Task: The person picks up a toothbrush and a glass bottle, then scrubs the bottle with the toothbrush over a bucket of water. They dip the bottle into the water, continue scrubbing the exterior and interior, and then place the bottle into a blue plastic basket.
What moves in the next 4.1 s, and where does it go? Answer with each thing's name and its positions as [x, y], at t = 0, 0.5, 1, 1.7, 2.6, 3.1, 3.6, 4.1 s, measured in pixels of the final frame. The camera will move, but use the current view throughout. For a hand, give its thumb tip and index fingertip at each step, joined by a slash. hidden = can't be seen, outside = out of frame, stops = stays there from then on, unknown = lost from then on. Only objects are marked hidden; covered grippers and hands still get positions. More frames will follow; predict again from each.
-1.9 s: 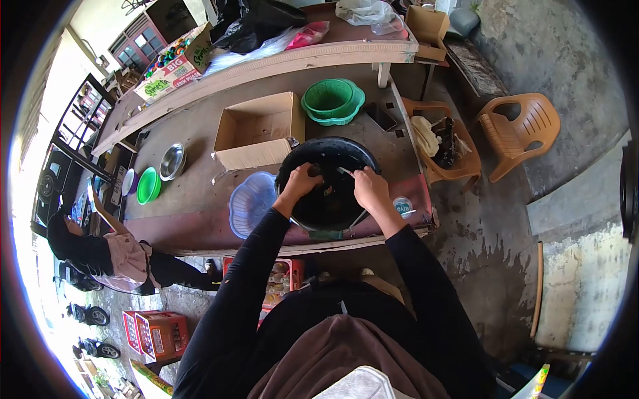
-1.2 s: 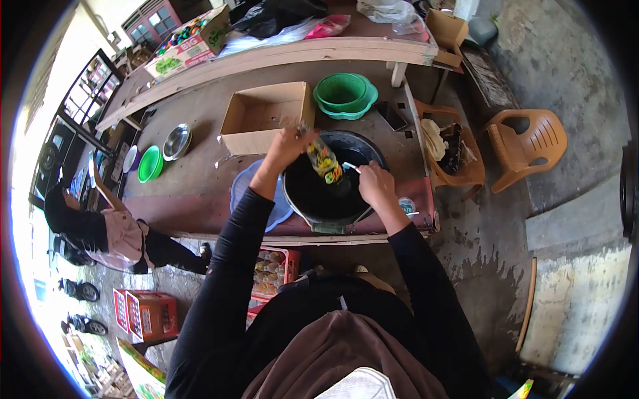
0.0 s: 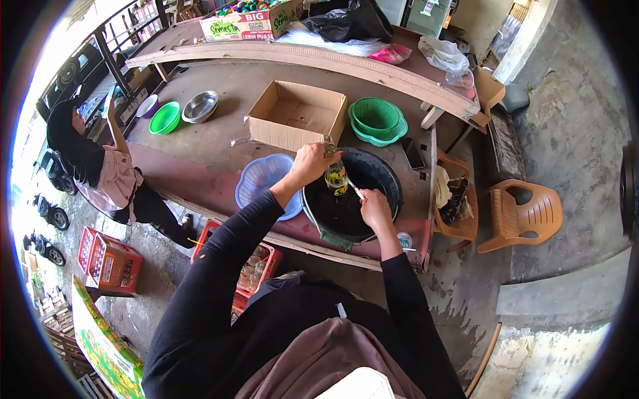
pink and white toothbrush: [356, 191] [354, 188] [353, 191] [354, 155] [389, 174] [394, 182] [363, 200] [389, 185]
glass bottle with yellow label: [335, 174] [335, 190] [334, 197] [346, 186] [357, 181] stops
left hand: [339, 152]/[328, 150] [328, 198]/[337, 185] [317, 214]/[334, 201] [355, 169]/[342, 164] [354, 201]/[347, 179] stops
right hand: [364, 196]/[361, 190] [367, 197]/[362, 189] [367, 201]/[362, 193] [344, 179]/[354, 169] [400, 190]/[401, 179] [404, 199]/[405, 188] [379, 213]/[378, 203] [397, 201]/[400, 192]

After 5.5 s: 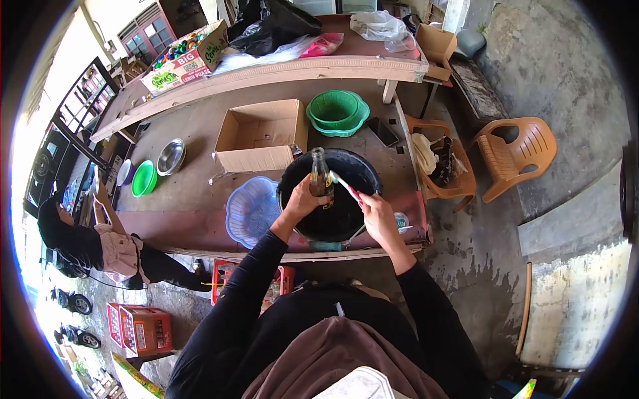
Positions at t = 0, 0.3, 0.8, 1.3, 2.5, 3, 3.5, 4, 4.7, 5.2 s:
pink and white toothbrush: [350, 191] [347, 189] [348, 185] [337, 193] [339, 187] [345, 191] [370, 178] [355, 191] [357, 176] [342, 173]
glass bottle with yellow label: [321, 180] [316, 179] [291, 174] [288, 180] [318, 186] [314, 190] [333, 186] [334, 184] [335, 192] [325, 186]
left hand: [332, 196]/[323, 176] [325, 194]/[306, 167] [301, 176]/[289, 164] [295, 181]/[284, 169] [324, 180]/[313, 190] [312, 161]/[310, 168] [341, 179]/[332, 171] [337, 186]/[329, 175] [340, 195]/[334, 185] [335, 183]/[330, 169]
right hand: [361, 198]/[358, 189] [358, 196]/[356, 189] [353, 187]/[355, 193] [348, 197]/[344, 196] [348, 190]/[347, 192] [353, 192]/[352, 191] [378, 182]/[377, 176] [363, 190]/[366, 194] [368, 164]/[365, 165] [353, 163]/[354, 164]

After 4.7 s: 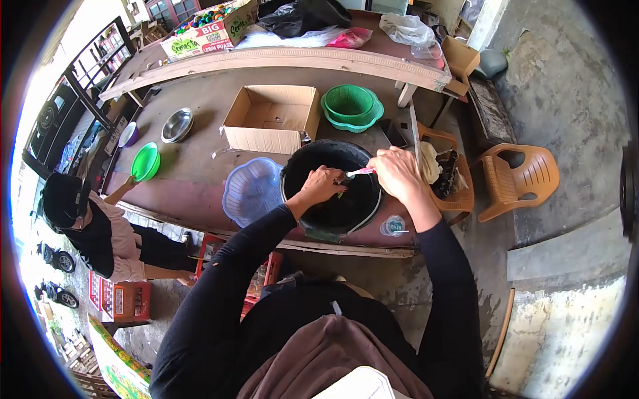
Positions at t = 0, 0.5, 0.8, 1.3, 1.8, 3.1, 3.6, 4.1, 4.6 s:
pink and white toothbrush: [364, 172] [350, 166] [372, 156] [356, 191] [382, 178] [366, 184] [329, 188] [339, 193] [357, 189]
glass bottle with yellow label: [338, 185] [332, 176] [316, 170] [300, 155] [317, 160] [326, 181] [307, 191] [298, 184] [270, 166]
left hand: [344, 188]/[339, 177] [341, 176]/[338, 161] [325, 159]/[317, 151] [270, 119]/[271, 121] [265, 129]/[270, 131] [326, 161]/[315, 163] [304, 183]/[297, 173] [291, 179]/[287, 167] [251, 164]/[244, 147]
right hand: [377, 162]/[375, 162] [363, 158]/[364, 160] [385, 151]/[384, 152] [367, 185]/[365, 186] [396, 186]/[394, 180] [374, 189]/[374, 185] [342, 193]/[342, 189] [348, 194]/[346, 191] [368, 198]/[367, 190]

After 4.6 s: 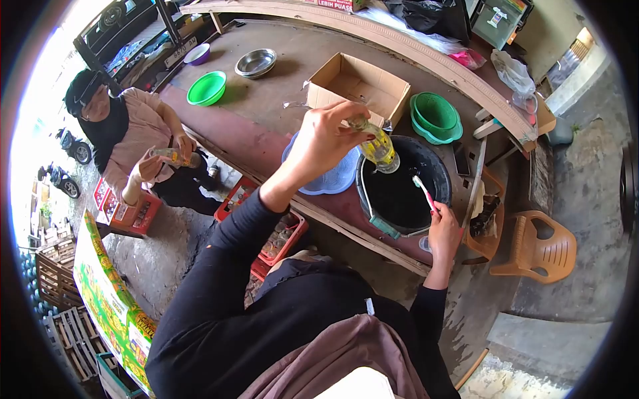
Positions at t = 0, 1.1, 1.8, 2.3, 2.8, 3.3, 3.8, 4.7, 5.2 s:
glass bottle with yellow label: [375, 143] [307, 165] [317, 162] [324, 171] [319, 173] stops
left hand: [369, 134]/[370, 115] [306, 162]/[305, 150] [289, 152]/[284, 147] [296, 177]/[286, 175] [256, 192]/[259, 193] [281, 236]/[281, 230] [285, 235]/[285, 234] [279, 229]/[273, 225] [277, 227]/[273, 222]

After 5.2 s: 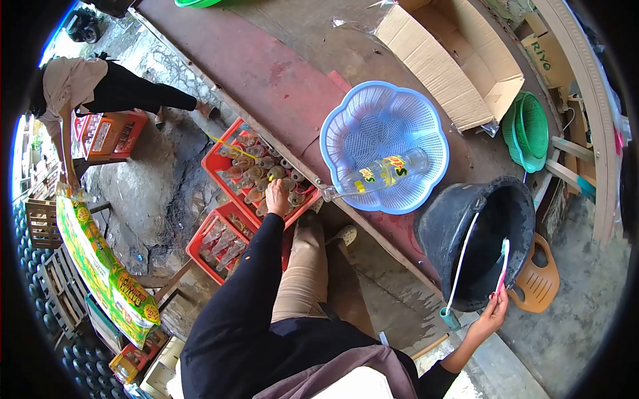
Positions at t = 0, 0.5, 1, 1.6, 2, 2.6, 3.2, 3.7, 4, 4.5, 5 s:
pink and white toothbrush: [503, 267] [500, 268] [498, 279] [507, 257] [499, 273] [494, 258] [493, 255] [490, 262] [487, 266] [490, 272] [493, 269]
glass bottle with yellow label: hidden [273, 197] [397, 326] [515, 274] [483, 243] [476, 231] [476, 236] [474, 238] [472, 241] [470, 229] [475, 239]
left hand: [286, 188]/[281, 181] [259, 193]/[249, 190] [346, 339]/[341, 343] [531, 262]/[537, 249] [481, 243]/[491, 230] [477, 230]/[481, 218] [468, 235]/[485, 228] [466, 236]/[480, 230] [464, 236]/[478, 230] [476, 225]/[473, 214] [477, 236]/[479, 219]
right hand: [495, 294]/[502, 283] [494, 292]/[502, 280] [496, 293]/[502, 284] [508, 265]/[503, 262] [497, 285]/[499, 278] [492, 271]/[491, 265] [494, 264]/[493, 256] [491, 275]/[490, 268] [489, 279]/[486, 272] stops

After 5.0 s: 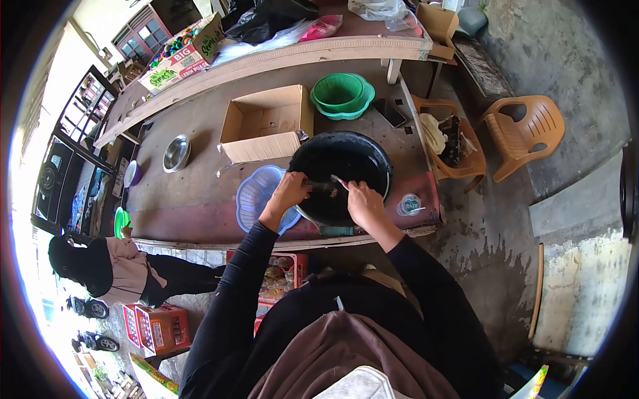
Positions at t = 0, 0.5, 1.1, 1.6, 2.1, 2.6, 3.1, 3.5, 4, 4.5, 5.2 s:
pink and white toothbrush: [343, 184] [331, 187] [325, 187] [325, 181] [323, 187] [332, 181] [348, 173] [331, 179] [334, 180] [321, 187] [321, 182]
glass bottle with yellow label: [319, 188] [316, 184] [311, 185] [305, 181] [307, 185] [305, 193] [311, 193] [311, 196] [303, 192] stops
left hand: [312, 186]/[307, 179] [314, 180]/[306, 177] [309, 184]/[304, 176] [288, 176]/[283, 179] [286, 187]/[282, 192] [295, 204]/[289, 201] [303, 222]/[304, 210] [302, 217]/[304, 208] [297, 193]/[287, 192] [296, 191]/[292, 187] [290, 184]/[280, 183]
right hand: [350, 188]/[353, 187] [339, 192]/[343, 191] [336, 193]/[337, 192] [337, 191]/[336, 183] [338, 196]/[336, 189] [346, 185]/[343, 181] [359, 174]/[356, 171] [345, 178]/[341, 176] [346, 183]/[344, 182] [336, 193]/[334, 189] [335, 185]/[333, 182]

